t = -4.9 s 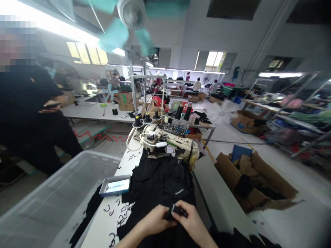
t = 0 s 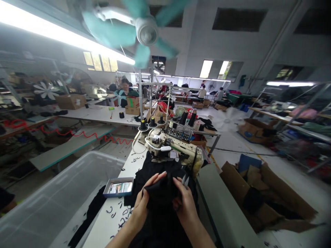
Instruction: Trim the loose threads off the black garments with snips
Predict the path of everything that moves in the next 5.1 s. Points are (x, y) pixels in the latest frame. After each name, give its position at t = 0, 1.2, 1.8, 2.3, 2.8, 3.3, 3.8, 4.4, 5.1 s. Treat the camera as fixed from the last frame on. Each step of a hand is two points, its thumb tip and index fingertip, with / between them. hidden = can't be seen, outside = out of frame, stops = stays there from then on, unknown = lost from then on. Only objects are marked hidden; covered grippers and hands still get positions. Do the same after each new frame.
thread snips: (185, 182) (184, 185) (185, 181) (176, 189) (178, 192) (220, 230) outside (183, 190) (184, 187)
black garment: (161, 207) (168, 217) (174, 216) (172, 213) (171, 214) (184, 231) outside stops
left hand: (145, 187)/(157, 175) (169, 196)/(167, 185) (167, 189)/(166, 189) (165, 189)/(168, 188) (169, 193)/(171, 193) (184, 206)/(188, 206) (158, 177)/(159, 180) (178, 204)/(176, 187) (158, 184)/(166, 183)
right hand: (176, 177)/(176, 179) (174, 180)/(172, 188) (172, 175)/(176, 185) (179, 190)/(173, 189) (176, 193)/(171, 193) (207, 222)/(210, 230) (273, 233)/(275, 240) (175, 188)/(175, 189) (170, 185)/(172, 186)

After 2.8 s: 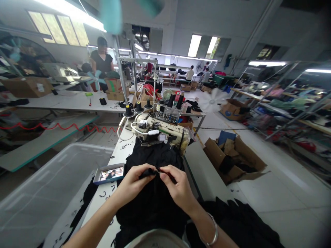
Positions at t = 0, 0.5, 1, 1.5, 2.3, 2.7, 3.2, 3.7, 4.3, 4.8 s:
thread snips: (164, 173) (202, 196) (259, 198) (171, 168) (170, 167) (176, 167) (171, 172) (174, 170) (172, 164) (161, 177)
black garment: (154, 200) (170, 206) (233, 226) stops
black garment: hidden hidden (158, 183) (161, 187) (154, 188) (154, 187) (155, 194) (156, 197) (156, 197) (153, 200)
left hand: (155, 175)/(158, 174) (170, 184)/(174, 183) (145, 161)/(147, 164) (166, 181)/(164, 167) (144, 168)/(153, 165) (141, 165)/(147, 163) (156, 177)/(158, 163) (158, 177)/(154, 174) (155, 179)/(159, 178) (153, 174)/(152, 176)
right hand: (162, 174)/(158, 174) (191, 192)/(194, 197) (241, 189)/(242, 194) (163, 168)/(163, 169) (156, 168)/(159, 168) (164, 168)/(170, 171) (160, 169)/(159, 175) (164, 168)/(161, 173) (161, 159)/(161, 167) (162, 178)/(156, 178)

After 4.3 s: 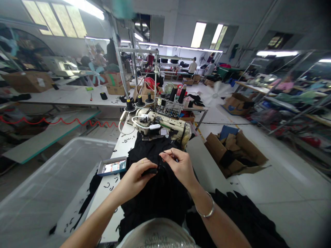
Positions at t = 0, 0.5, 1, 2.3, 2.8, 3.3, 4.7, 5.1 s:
thread snips: (173, 158) (162, 170) (161, 169) (252, 201) (209, 167) (178, 153) (166, 163) (173, 153)
black garment: (157, 189) (154, 191) (153, 190) (208, 203) (223, 211) stops
black garment: hidden hidden hidden (158, 161) (158, 161) (156, 171) (151, 186) (144, 184)
left hand: (156, 172)/(160, 171) (153, 167)/(153, 168) (154, 170)/(155, 171) (173, 182)/(177, 179) (160, 179)/(164, 181) (161, 178)/(165, 178) (153, 169)/(150, 169) (145, 167)/(148, 164)
right hand: (162, 153)/(162, 160) (162, 171)/(157, 171) (160, 171)/(156, 173) (241, 198)/(238, 195) (201, 164)/(202, 169) (171, 152)/(173, 156) (160, 163)/(158, 160) (164, 156)/(164, 152)

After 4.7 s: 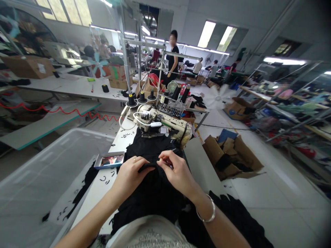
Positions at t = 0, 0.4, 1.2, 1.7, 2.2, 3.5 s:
thread snips: (168, 163) (176, 154) (178, 168) (183, 168) (181, 167) (158, 173)
black garment: (154, 187) (148, 185) (151, 181) (154, 180) (155, 183) (151, 188)
left hand: (152, 168)/(149, 167) (145, 165)/(148, 162) (144, 162)/(135, 168) (147, 164)/(150, 164) (153, 171)/(156, 167) (155, 174)/(155, 178)
right hand: (161, 162)/(159, 160) (167, 156)/(166, 152) (179, 160)/(171, 153) (177, 171)/(170, 161) (179, 164)/(169, 157) (159, 175)/(153, 172)

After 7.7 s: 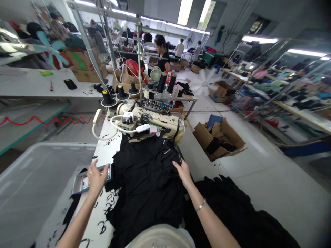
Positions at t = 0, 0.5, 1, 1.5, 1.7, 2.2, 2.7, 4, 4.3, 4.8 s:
thread snips: (180, 159) (178, 177) (190, 189) (201, 226) (198, 204) (179, 229) (174, 201) (173, 205) (167, 207) (158, 219)
black garment: (150, 180) (151, 201) (166, 216) (160, 236) (163, 230) outside (148, 232) (158, 239) (158, 239) outside
left hand: (108, 164)/(99, 159) (145, 185)/(145, 173) (159, 229)/(157, 218) (125, 237)/(131, 236) (132, 225)/(134, 226) (161, 232)/(161, 206) (150, 206)/(146, 210) (154, 215)/(155, 215) (151, 215)/(152, 216) (150, 222)/(150, 228)
right hand: (173, 160)/(174, 159) (171, 177)/(161, 173) (181, 197)/(174, 183) (197, 247)/(179, 227) (190, 209)/(185, 202) (165, 232)/(152, 218) (163, 198)/(160, 176) (161, 206)/(153, 194) (167, 205)/(165, 211) (157, 218)/(157, 226)

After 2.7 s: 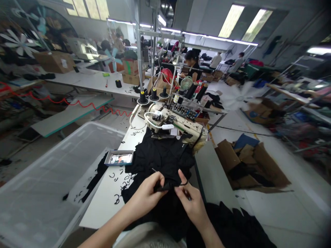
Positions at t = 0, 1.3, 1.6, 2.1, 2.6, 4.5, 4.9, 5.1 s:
thread snips: (186, 193) (186, 194) (180, 193) (172, 198) (169, 195) hidden outside (232, 214)
black garment: (164, 200) (169, 211) (169, 213) (167, 218) (164, 216) hidden outside outside
left hand: (166, 187)/(163, 188) (169, 194)/(169, 195) (166, 192)/(166, 194) (165, 197)/(164, 202) (164, 195)/(163, 199) (124, 162)/(120, 158) (134, 177)/(134, 172) (141, 174)/(143, 169)
right hand: (177, 187)/(178, 168) (175, 190)/(170, 178) (181, 191)/(178, 197) (172, 196)/(170, 203) (170, 193)/(169, 202) unknown

